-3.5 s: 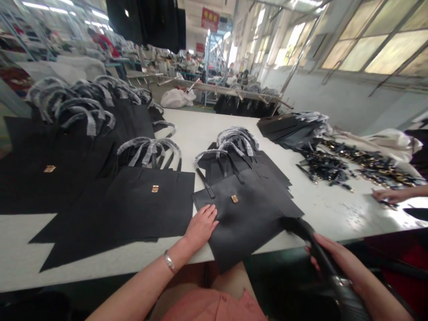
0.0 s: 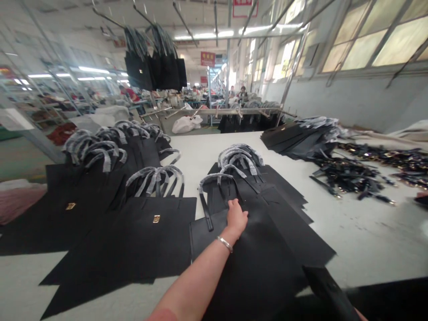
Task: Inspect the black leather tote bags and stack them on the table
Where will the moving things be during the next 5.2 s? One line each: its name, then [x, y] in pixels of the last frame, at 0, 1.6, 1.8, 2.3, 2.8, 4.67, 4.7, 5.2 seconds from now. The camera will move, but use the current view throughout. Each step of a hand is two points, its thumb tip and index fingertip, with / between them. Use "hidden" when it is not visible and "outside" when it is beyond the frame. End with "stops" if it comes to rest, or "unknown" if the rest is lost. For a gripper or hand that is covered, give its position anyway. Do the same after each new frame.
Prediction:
black handheld trimmer with hose: hidden hidden [297, 277] [283, 261] [274, 230] [210, 271] [210, 270] [215, 262]
black leather tote panel with gold clasp: [241, 259] [248, 282] [242, 280] [239, 274] [240, 274] [225, 291] [225, 290] [228, 287]
left hand: [246, 212]/[239, 199] [218, 210]/[217, 207] [256, 278]/[257, 259] [258, 282]/[258, 264] [258, 283]/[258, 262] [254, 307]/[258, 289] [254, 307]/[258, 289] [252, 304]/[250, 284]

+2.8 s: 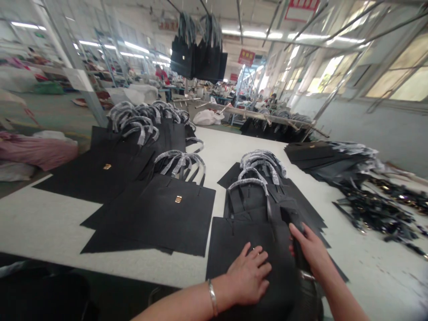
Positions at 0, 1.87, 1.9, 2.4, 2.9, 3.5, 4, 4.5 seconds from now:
black handheld trimmer with hose: [298, 243] [233, 260] [233, 259] [234, 253] [223, 248] [297, 263] [300, 278] [299, 277]
black leather tote panel with gold clasp: [253, 272] [236, 282] [236, 281] [238, 281] [240, 276] [245, 285] [243, 283] [242, 281]
left hand: [272, 286]/[273, 267] [265, 306]/[270, 291] [265, 306]/[270, 291] [263, 303]/[261, 284] [259, 302]/[258, 299] [249, 244]/[253, 237] [256, 240]/[263, 234] [264, 239]/[263, 238]
right hand: [287, 225]/[290, 230] [225, 256]/[222, 245] [225, 257]/[222, 246] [220, 236]/[222, 229] [206, 236]/[206, 236] [284, 258]/[289, 253] [290, 273]/[299, 263] [290, 273]/[297, 264]

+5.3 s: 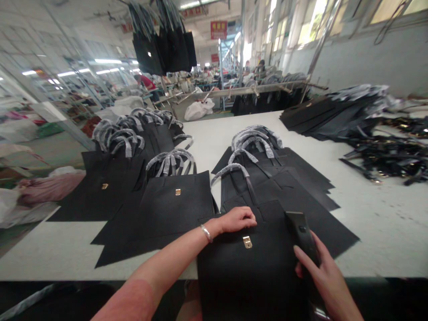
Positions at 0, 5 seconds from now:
black leather tote panel with gold clasp: [247, 262] [97, 175]
stack of black tote panels: [160, 214] [103, 181]
left hand: [256, 226]/[253, 227] [130, 186]/[119, 181]

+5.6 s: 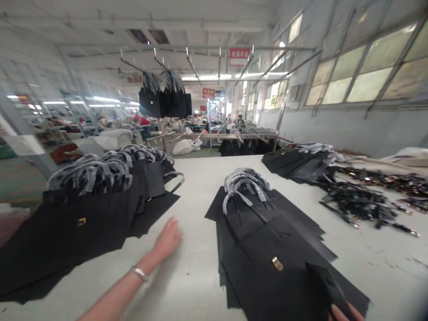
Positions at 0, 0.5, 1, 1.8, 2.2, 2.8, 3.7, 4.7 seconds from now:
black handheld trimmer with hose: hidden [332, 301] [309, 270] [313, 254] [317, 258] [301, 299] [261, 282] outside
black leather tote panel with gold clasp: [286, 279] [291, 292] [286, 291] hidden hidden outside outside [284, 314]
left hand: [178, 234]/[177, 223] [283, 291]/[276, 262] [280, 297]/[275, 265] unknown

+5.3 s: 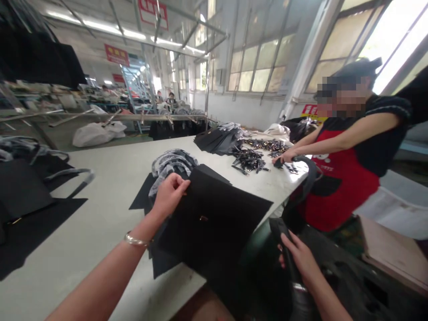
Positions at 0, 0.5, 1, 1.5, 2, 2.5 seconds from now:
black handheld trimmer with hose: [286, 250] [259, 237] [209, 238] [215, 219] [216, 214] [207, 217]
black leather tote panel with gold clasp: [211, 227] [185, 276] [183, 274] [182, 267] stops
left hand: [188, 182]/[182, 187] [155, 233]/[150, 236] [189, 270]/[188, 250] [187, 270]/[187, 252] [186, 269]/[186, 251] [187, 272]/[187, 262]
right hand: [279, 233]/[281, 226] [254, 240]/[257, 229] [194, 231]/[197, 224] [202, 209]/[207, 209] [204, 206]/[209, 207] [194, 214]/[200, 207]

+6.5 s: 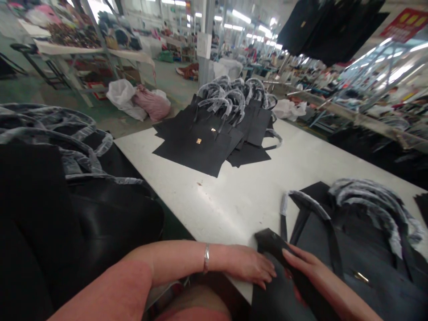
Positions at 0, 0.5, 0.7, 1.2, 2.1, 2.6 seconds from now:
black handheld trimmer with hose: [291, 266] outside outside outside outside outside
black leather tote panel with gold clasp: [284, 294] [286, 301] [270, 283] [271, 278] [271, 273] [270, 273]
left hand: [266, 290]/[261, 288] [248, 243]/[246, 238] [247, 218]/[246, 221] [299, 282]/[306, 265] [306, 250]/[299, 232] [309, 255]/[304, 232]
right hand: [280, 248]/[274, 242] [373, 315]/[366, 295] outside outside outside outside

